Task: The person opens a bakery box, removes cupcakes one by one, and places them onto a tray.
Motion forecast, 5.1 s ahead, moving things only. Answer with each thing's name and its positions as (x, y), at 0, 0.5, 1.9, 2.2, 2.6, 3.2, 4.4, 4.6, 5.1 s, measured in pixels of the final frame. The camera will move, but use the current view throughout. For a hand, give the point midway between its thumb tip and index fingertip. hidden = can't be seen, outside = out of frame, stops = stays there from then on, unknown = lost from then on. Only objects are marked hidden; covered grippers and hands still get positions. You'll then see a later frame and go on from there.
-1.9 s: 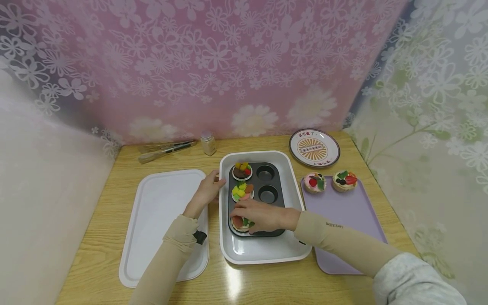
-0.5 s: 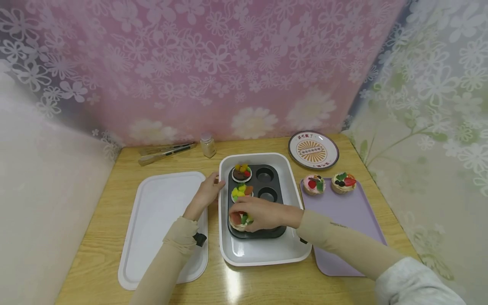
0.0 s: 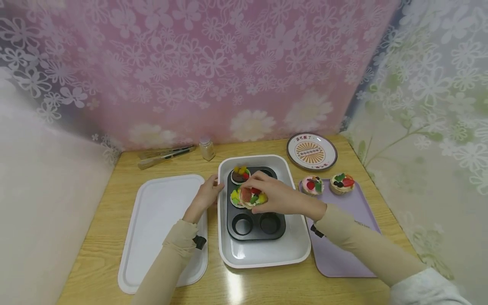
tan cupcake with red, green and brown toppings: (252, 197) (279, 178) (315, 192) (319, 201) (321, 205) (320, 209) stops
right hand: (251, 199) (277, 181) (313, 192) (318, 200) (318, 205) (318, 208) (309, 176) (297, 172) (264, 170)

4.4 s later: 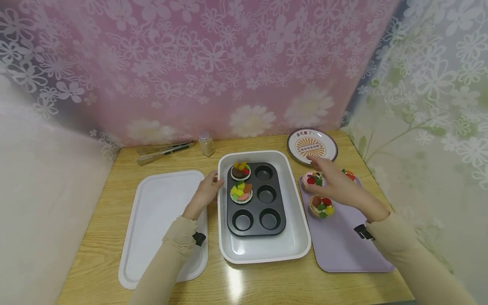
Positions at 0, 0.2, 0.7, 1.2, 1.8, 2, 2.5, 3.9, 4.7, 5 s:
white cupcake with yellow fruit topping: (241, 192) (241, 192) (241, 192) (241, 192) (241, 192) (239, 194) (240, 194) (239, 190) (253, 178) (261, 176)
right hand: (310, 172) (298, 168) (264, 166) (243, 183) (238, 192) (238, 195) (239, 198) (238, 192) (252, 180) (260, 178)

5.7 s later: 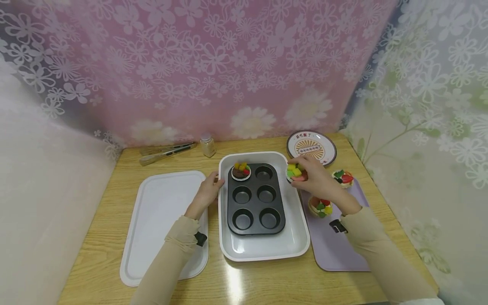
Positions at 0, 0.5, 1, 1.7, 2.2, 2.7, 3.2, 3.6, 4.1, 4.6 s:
white cupcake with yellow fruit topping: (297, 173) (325, 175) (345, 185) (350, 198) stops
right hand: (294, 172) (322, 176) (342, 185) (347, 197) (344, 199) (344, 198) (327, 160) (290, 146) (252, 158) (241, 169)

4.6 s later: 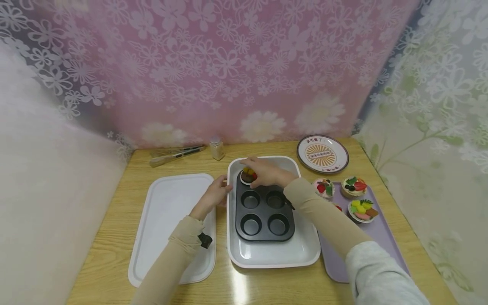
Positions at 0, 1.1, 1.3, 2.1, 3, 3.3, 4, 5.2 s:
chocolate-topped cupcake: (249, 176) (248, 177) (247, 176) (247, 174) (265, 166) (281, 168) (329, 169) (372, 218)
right hand: (250, 173) (248, 178) (248, 178) (247, 176) (263, 168) (279, 169) (325, 168) (363, 218)

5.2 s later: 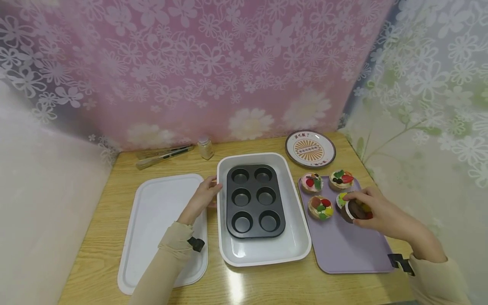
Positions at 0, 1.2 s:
chocolate-topped cupcake: (359, 210) (360, 230)
right hand: (351, 211) (357, 231)

